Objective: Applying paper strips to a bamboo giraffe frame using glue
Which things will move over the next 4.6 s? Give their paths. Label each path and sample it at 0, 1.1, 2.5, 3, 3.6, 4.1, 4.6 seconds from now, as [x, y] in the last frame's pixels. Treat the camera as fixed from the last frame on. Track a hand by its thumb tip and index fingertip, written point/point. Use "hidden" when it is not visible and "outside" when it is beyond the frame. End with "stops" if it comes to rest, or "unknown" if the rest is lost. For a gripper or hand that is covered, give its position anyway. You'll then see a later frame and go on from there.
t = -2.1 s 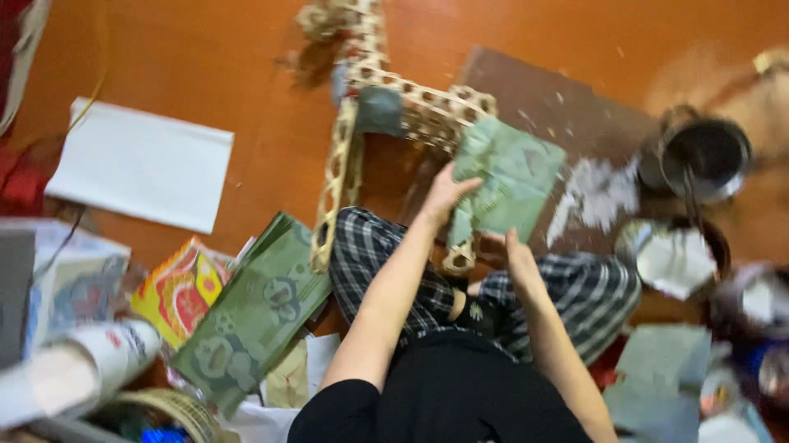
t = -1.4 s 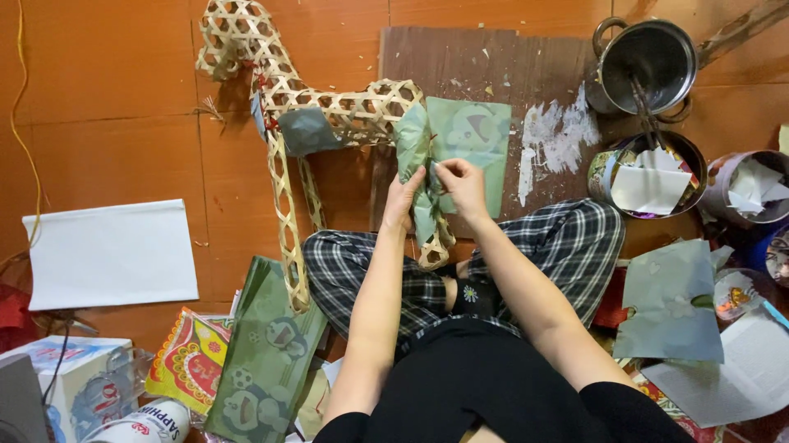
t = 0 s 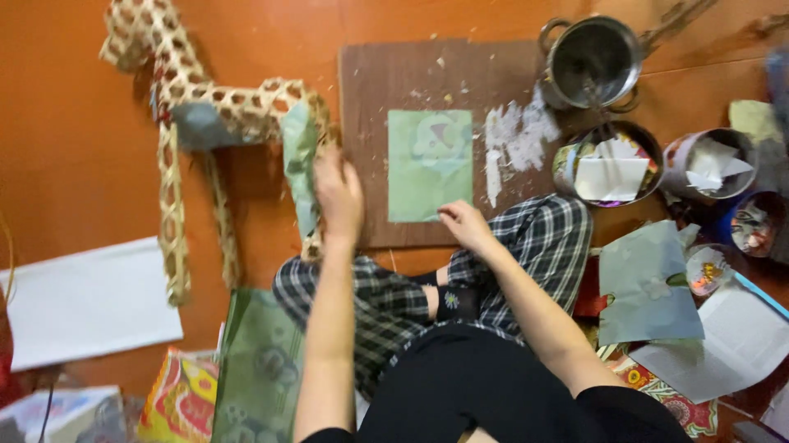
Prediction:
green printed paper sheet: [429, 165] [401, 113] [422, 166] [424, 160] [413, 159] [421, 160] [436, 156]
long tong-like glue applicator: [598, 108] [569, 94] [409, 199] [451, 238] [390, 152] [450, 211] [623, 56]
left hand: [349, 166]/[333, 146] [409, 186]/[411, 167] [403, 203]/[407, 203] [409, 203]/[406, 197] [402, 200]/[401, 197] [406, 194]/[400, 191] [419, 193]/[401, 192]
right hand: [444, 216]/[440, 209] [581, 123]/[573, 121] [442, 232]/[427, 206] [473, 259]/[470, 245] [416, 178]/[413, 170] [477, 234]/[473, 221] [612, 82]/[618, 82]

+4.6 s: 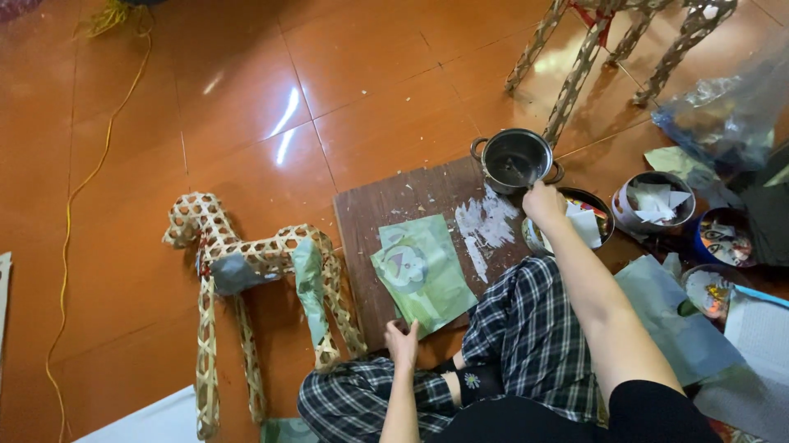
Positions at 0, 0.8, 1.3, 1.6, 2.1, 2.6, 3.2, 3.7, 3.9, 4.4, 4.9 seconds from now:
woven bamboo giraffe frame: [259, 258] [255, 284] [274, 246] [260, 212] [316, 255] [316, 255] [316, 255] [337, 247] [348, 243] [354, 233] [352, 235]
green printed paper sheet: [309, 285] [309, 285] [333, 240] [313, 166] [420, 214] stops
green printed paper sheet: [419, 281] [424, 304] [438, 322] [439, 330] [427, 345] [379, 315] [382, 288] [388, 302] [390, 305] [386, 293] [367, 281]
long tong-like glue applicator: [525, 175] [529, 199] stops
left hand: [416, 318]/[401, 322] [221, 392]/[210, 403] [248, 286]/[260, 286] [300, 260]/[309, 258] [379, 340]/[391, 338] [340, 312]/[327, 304] [342, 281]/[329, 267] [349, 279]/[340, 260] [351, 272]/[343, 253] [362, 264]/[345, 258] [358, 270]/[339, 258]
right hand: [528, 192]/[534, 191] [459, 290]/[446, 292] [470, 314]/[462, 305] [477, 333]/[465, 327] [366, 310]/[368, 305] [328, 273]/[334, 267] [339, 287]/[329, 274] [362, 305]/[365, 283] [360, 297]/[369, 289] [363, 282]/[364, 264] [377, 320]/[372, 268]

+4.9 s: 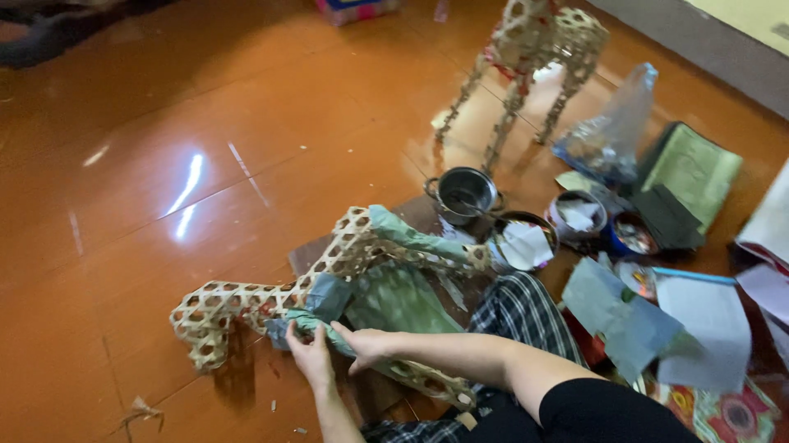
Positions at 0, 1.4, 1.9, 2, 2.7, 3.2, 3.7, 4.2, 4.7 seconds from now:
woven bamboo giraffe frame: [323, 281] [307, 309] [304, 313] [294, 313] [271, 314] [278, 319] [155, 312] [156, 422] [176, 416]
green printed paper sheet: [413, 236] [413, 236] [413, 236] [413, 236] [413, 236] [413, 236] [296, 291] outside outside
green printed paper sheet: [330, 338] [341, 364] [316, 363] [293, 359] [276, 368] [285, 372] [220, 332] [252, 361] [278, 385]
left hand: [321, 327]/[295, 321] [311, 359]/[313, 361] [309, 357]/[322, 361] [302, 364]/[321, 359] [300, 383]/[275, 387] [270, 387]/[272, 385] outside [266, 406]/[264, 398] [371, 401]/[358, 405]
right hand: [353, 376]/[335, 323] [373, 310]/[356, 333] [312, 372]/[309, 356] [310, 390]/[292, 365] [321, 410]/[316, 390] [332, 409]/[328, 396] [324, 378]/[288, 352] [426, 396]/[420, 388] [412, 299]/[413, 300]

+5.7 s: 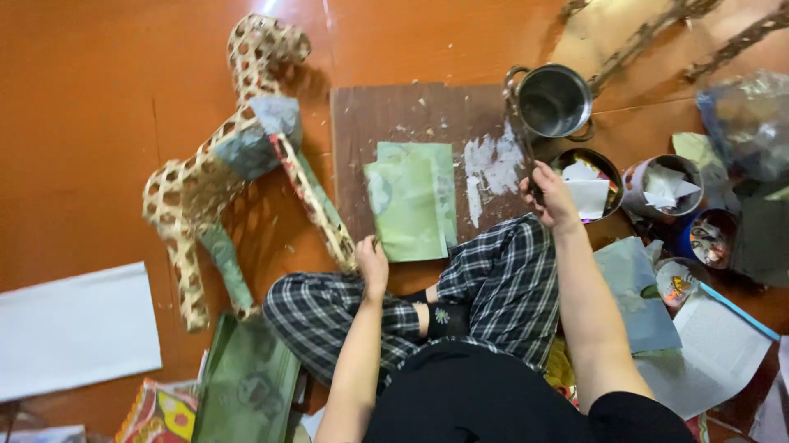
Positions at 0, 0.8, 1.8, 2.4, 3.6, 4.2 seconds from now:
green printed paper sheet: [404, 207] [389, 219] [399, 209] [400, 205] [415, 202] [396, 219]
long tong-like glue applicator: [528, 154] [382, 243] [409, 205] [440, 187] hidden [537, 141]
left hand: [380, 244]/[378, 237] [388, 240]/[384, 241] [392, 233]/[391, 234] [391, 234]/[389, 231] [397, 231]/[388, 230] [400, 236]/[394, 235]
right hand: [536, 168]/[531, 159] [417, 276]/[407, 254] [424, 237]/[421, 230] [461, 220]/[458, 206] [434, 194]/[433, 169] [449, 196]/[451, 185]

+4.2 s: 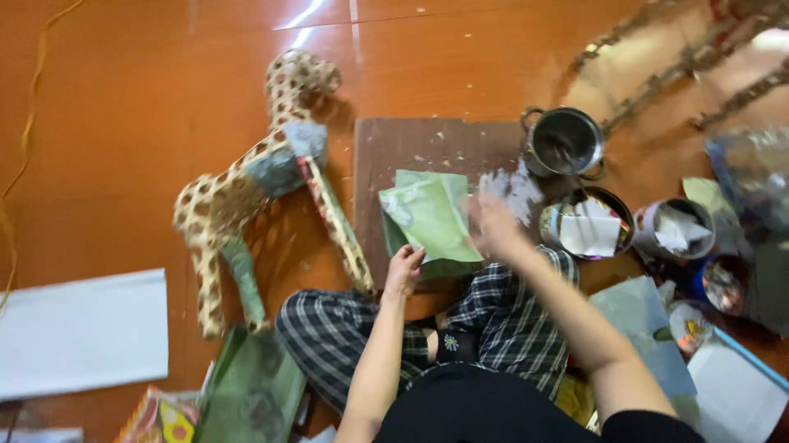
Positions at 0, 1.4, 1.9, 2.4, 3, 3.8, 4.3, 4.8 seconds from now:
woven bamboo giraffe frame: [256, 178] [256, 178] [256, 178] [256, 178] [288, 150] [288, 149] [276, 158] [275, 159]
green printed paper sheet: [429, 221] [349, 217] [353, 207] [350, 208] [353, 207] [356, 202] [351, 213] [358, 209]
left hand: [426, 246]/[419, 245] [285, 210]/[314, 207] [321, 212]/[320, 212] [328, 214]/[327, 217] [349, 162]/[344, 146] [357, 153]/[335, 131] [345, 167]/[321, 142] [346, 169]/[323, 145]
right hand: [478, 208]/[480, 198] [344, 152]/[355, 158] [346, 139]/[361, 146] [340, 165]/[347, 145] [344, 161]/[360, 135] [339, 189]/[355, 159] [375, 225]/[362, 228] [376, 202]/[389, 192]

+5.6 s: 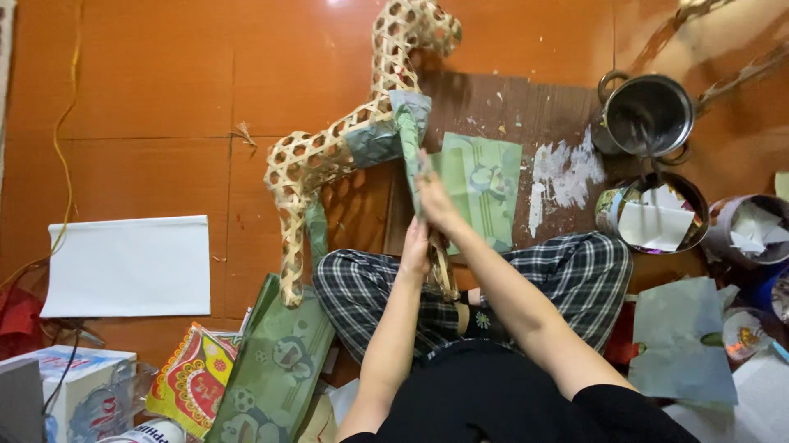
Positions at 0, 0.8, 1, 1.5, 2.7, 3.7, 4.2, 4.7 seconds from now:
woven bamboo giraffe frame: [357, 145] [345, 139] [350, 129] [350, 138] [326, 125] [344, 60] stops
green printed paper sheet: [413, 160] [402, 128] [406, 126] [406, 129] [384, 149] [416, 61] stops
long tong-like glue applicator: [648, 160] [648, 160] [648, 160] [648, 160] [648, 160] [658, 157] [649, 144] [618, 148]
left hand: [426, 208]/[427, 200] [429, 179]/[399, 153] [429, 170]/[402, 152] [422, 174]/[425, 174] [231, 266]/[253, 253] [439, 240]/[415, 234] [428, 241]/[422, 241] [426, 240]/[423, 243]
right hand: [413, 170]/[409, 176] [418, 251]/[410, 235] [425, 225]/[426, 225] [431, 238]/[414, 249] [383, 294]/[391, 255] [627, 185]/[637, 179] [629, 170]/[638, 165] [622, 194]/[611, 190]

